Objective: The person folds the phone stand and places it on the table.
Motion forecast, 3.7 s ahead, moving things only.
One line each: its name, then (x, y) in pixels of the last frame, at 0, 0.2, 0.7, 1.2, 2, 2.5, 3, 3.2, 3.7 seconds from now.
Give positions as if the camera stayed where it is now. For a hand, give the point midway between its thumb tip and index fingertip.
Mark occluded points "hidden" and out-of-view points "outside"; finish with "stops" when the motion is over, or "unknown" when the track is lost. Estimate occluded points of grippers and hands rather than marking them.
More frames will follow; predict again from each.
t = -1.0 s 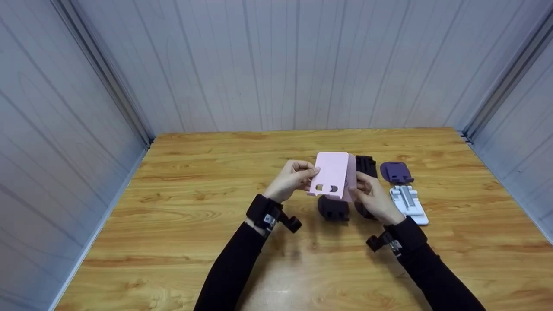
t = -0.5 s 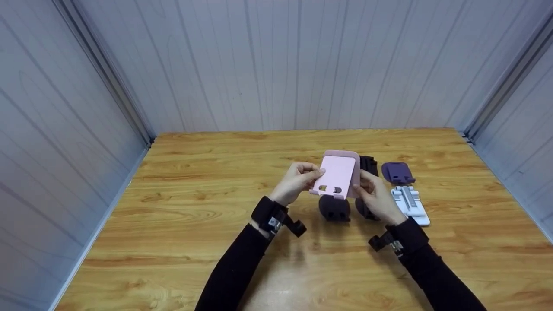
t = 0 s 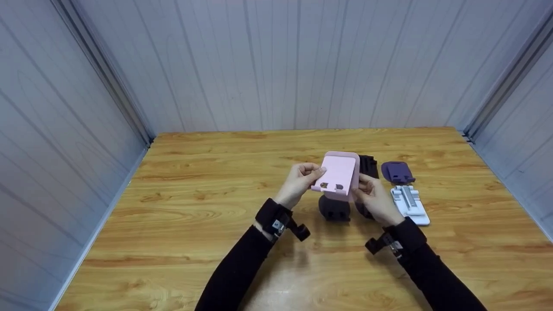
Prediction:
left hand: (324, 171) (325, 172) (324, 174) (325, 178) (325, 180) (325, 182) (325, 180) (323, 174) unknown

